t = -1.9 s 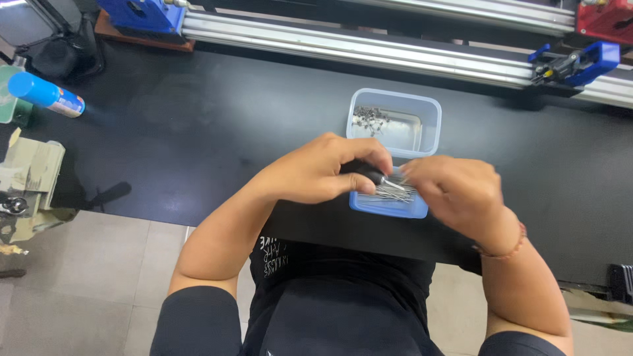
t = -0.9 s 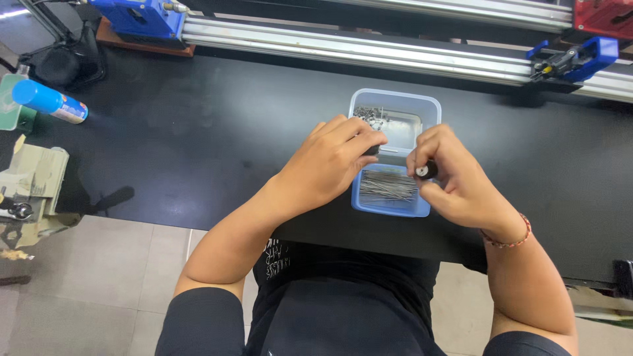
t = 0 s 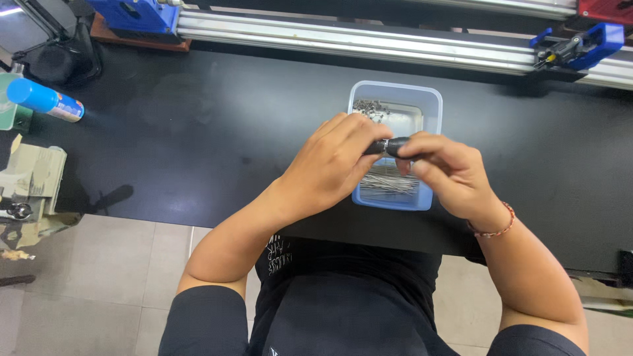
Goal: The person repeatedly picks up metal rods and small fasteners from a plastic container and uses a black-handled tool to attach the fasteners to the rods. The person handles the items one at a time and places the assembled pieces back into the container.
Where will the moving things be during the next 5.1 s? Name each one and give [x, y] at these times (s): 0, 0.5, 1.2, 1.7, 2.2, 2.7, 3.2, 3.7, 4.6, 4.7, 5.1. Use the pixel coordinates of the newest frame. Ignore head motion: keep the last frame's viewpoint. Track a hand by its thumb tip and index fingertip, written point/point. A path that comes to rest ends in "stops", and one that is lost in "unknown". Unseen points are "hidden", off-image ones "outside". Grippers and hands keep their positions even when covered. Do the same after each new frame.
black-handled tool with thin metal shaft: [374, 147] [367, 145] [379, 149] [380, 151] [382, 155] [369, 152] [372, 150] [355, 121] [372, 170] [373, 171] [369, 147]
black oval twisting handle with metal end: [400, 147] [406, 151] [410, 150] [409, 152] [411, 159] [434, 153] [429, 159] hidden hidden hidden [430, 163]
left hand: [374, 154]/[389, 137] [380, 150]/[394, 135] [383, 150]/[396, 124] [382, 154]/[399, 132] [384, 154]/[399, 142] [383, 168]/[393, 108] [385, 166]/[398, 116] [352, 130]/[370, 96] [390, 189]/[394, 170] [389, 186]/[397, 174] [375, 154]/[387, 135]
right hand: [414, 159]/[398, 159] [434, 133]/[401, 161] [404, 161]/[414, 133] [408, 166]/[417, 138] [399, 168]/[411, 143] [416, 161]/[431, 147] [406, 156]/[402, 143] [383, 180]/[387, 174] [412, 161]/[399, 167] [404, 163]/[397, 170] [419, 168]/[420, 158]

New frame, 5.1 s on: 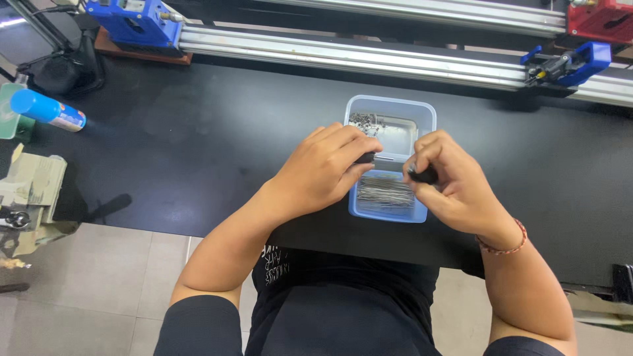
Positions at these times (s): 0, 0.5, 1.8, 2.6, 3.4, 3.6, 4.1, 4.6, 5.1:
black-handled tool with thin metal shaft: [364, 158] [368, 161] [365, 161] [374, 165] [364, 172] [364, 159] [359, 144] [358, 139] [370, 183]
black oval twisting handle with metal end: [424, 175] [392, 162] [403, 170] [402, 167] [415, 174] [432, 163] [433, 162] hidden hidden
thin metal rod: hidden hidden [383, 186] hidden [392, 172] [395, 160] hidden hidden hidden
left hand: [370, 165]/[382, 147] [368, 163]/[381, 148] [378, 167]/[400, 153] [375, 165]/[394, 141] [381, 184]/[391, 117] [381, 178]/[394, 121] [366, 158]/[387, 120] [361, 153]/[377, 115] [389, 206]/[394, 185]
right hand: [414, 179]/[414, 169] [397, 176]/[400, 160] [425, 144]/[416, 203] [399, 179]/[405, 154] [402, 183]/[408, 161] [416, 165]/[422, 152] [404, 154]/[398, 136] [398, 192]/[402, 197] [411, 177]/[398, 185]

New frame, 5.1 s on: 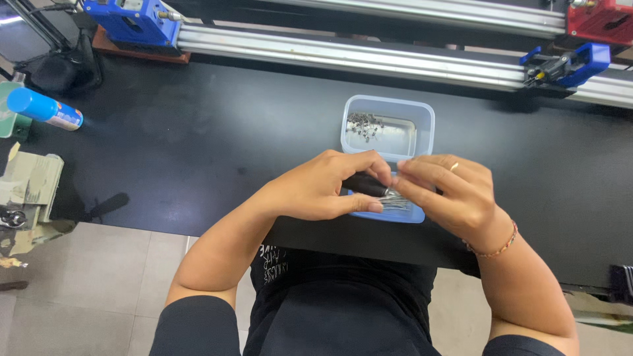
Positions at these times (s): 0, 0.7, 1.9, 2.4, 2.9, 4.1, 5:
black-handled tool with thin metal shaft: [367, 185] [363, 161] [367, 163] [365, 158] [367, 160] [380, 168] [346, 126]
black oval twisting handle with metal end: hidden [426, 175] [401, 167] [401, 166] [405, 168] [409, 173] hidden
left hand: [385, 208]/[391, 187] [371, 169]/[385, 156] [372, 169]/[386, 152] [377, 163]/[390, 151] [379, 166]/[398, 152] [380, 170]/[395, 158] [337, 127]/[357, 114]
right hand: [408, 179]/[395, 186] [416, 176]/[415, 168] [410, 180]/[390, 159] [425, 147]/[398, 174] [426, 145]/[411, 200] [396, 182]/[410, 156] [404, 165]/[405, 165]

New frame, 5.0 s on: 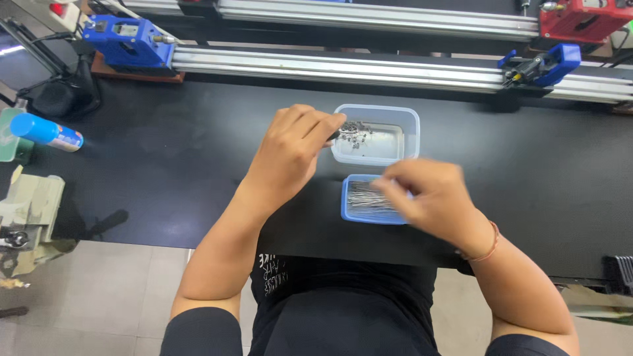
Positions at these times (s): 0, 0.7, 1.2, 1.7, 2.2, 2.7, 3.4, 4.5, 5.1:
black-handled tool with thin metal shaft: [334, 133] [345, 174] [354, 187] [353, 187] [358, 193] [353, 161] [362, 162] [370, 162] [371, 167]
black oval twisting handle with metal end: hidden [430, 193] hidden hidden hidden [409, 173] [388, 162] [400, 163] [399, 169]
thin metal rod: hidden [381, 183] [378, 183] [373, 186] [370, 157] [367, 129] hidden hidden hidden
left hand: [326, 136]/[343, 122] [353, 178]/[366, 162] [373, 204]/[375, 187] [372, 203]/[372, 184] [373, 209]/[376, 193] [360, 170]/[371, 150] [364, 169]/[372, 153] [380, 165]/[390, 128] [369, 160]/[391, 130]
right hand: [391, 168]/[393, 168] [388, 195]/[389, 199] [394, 178]/[384, 187] [391, 178]/[382, 188] [389, 177]/[381, 192] [402, 186]/[408, 173] [394, 174]/[390, 157] [394, 176]/[402, 149] [410, 154]/[411, 200]

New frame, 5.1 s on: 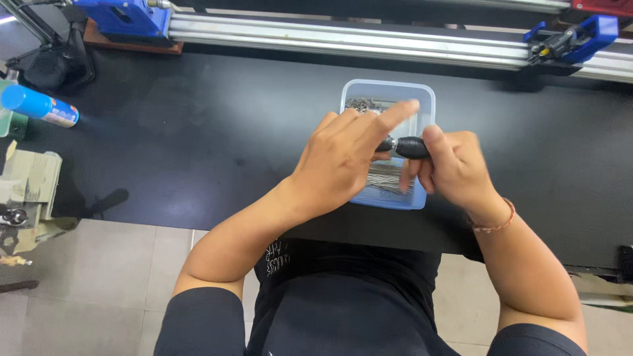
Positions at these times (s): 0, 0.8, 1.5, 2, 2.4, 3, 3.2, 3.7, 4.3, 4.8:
black-handled tool with thin metal shaft: [383, 144] [370, 139] [343, 105] [357, 166] [366, 166] [364, 138] [367, 140] [373, 142] [363, 135] [368, 136]
black oval twisting handle with metal end: [412, 147] [407, 146] hidden hidden hidden [411, 149] [407, 141] [397, 144] [401, 142] [405, 144]
thin metal rod: hidden hidden hidden [388, 166] [392, 156] [374, 112] hidden hidden hidden hidden
left hand: [380, 137]/[407, 104] [365, 145]/[395, 136] [319, 102]/[351, 85] [372, 180]/[379, 159] [384, 182]/[388, 165] [366, 142]/[378, 126] [366, 144]/[378, 126] [370, 148]/[387, 128] [378, 140]/[392, 129] [377, 139]/[395, 128]
right hand: [426, 131]/[423, 181] [425, 132]/[412, 123] [376, 174]/[386, 178] [405, 159]/[404, 162] [407, 157]/[392, 166] [411, 160]/[402, 150] [411, 145]/[413, 128] [411, 151]/[394, 151] [405, 155]/[416, 122] [425, 133]/[408, 129]

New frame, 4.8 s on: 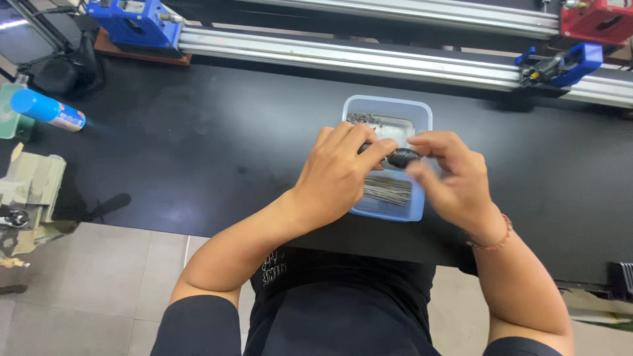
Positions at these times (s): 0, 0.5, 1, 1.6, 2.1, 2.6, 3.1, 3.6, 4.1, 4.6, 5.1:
black-handled tool with thin metal shaft: [369, 150] [370, 150] [367, 155] [360, 161] [364, 161] [346, 133] [354, 177] [364, 183] [363, 159] [366, 164] [366, 164]
black oval twisting handle with metal end: [404, 158] [403, 159] [403, 163] [435, 162] hidden hidden hidden hidden [413, 167] [392, 165] [396, 165]
thin metal rod: hidden hidden hidden hidden hidden hidden [386, 180] [389, 178] [372, 138] [379, 143] [379, 170]
left hand: [377, 154]/[395, 144] [380, 157]/[396, 145] [379, 162]/[400, 148] [375, 179]/[385, 119] [377, 177]/[392, 127] [343, 140]/[359, 107] [369, 192]/[375, 170] [378, 196]/[386, 181] [366, 163]/[374, 146] [369, 167]/[381, 151] [371, 174]/[378, 152]
right hand: [423, 149]/[406, 144] [426, 143]/[399, 154] [420, 144]/[403, 179] [412, 175]/[434, 161] [398, 168]/[391, 157] [377, 183]/[385, 184] [399, 176]/[398, 174] [397, 172]/[389, 180] [407, 177]/[413, 166] [401, 173]/[397, 154] [394, 175]/[387, 158]

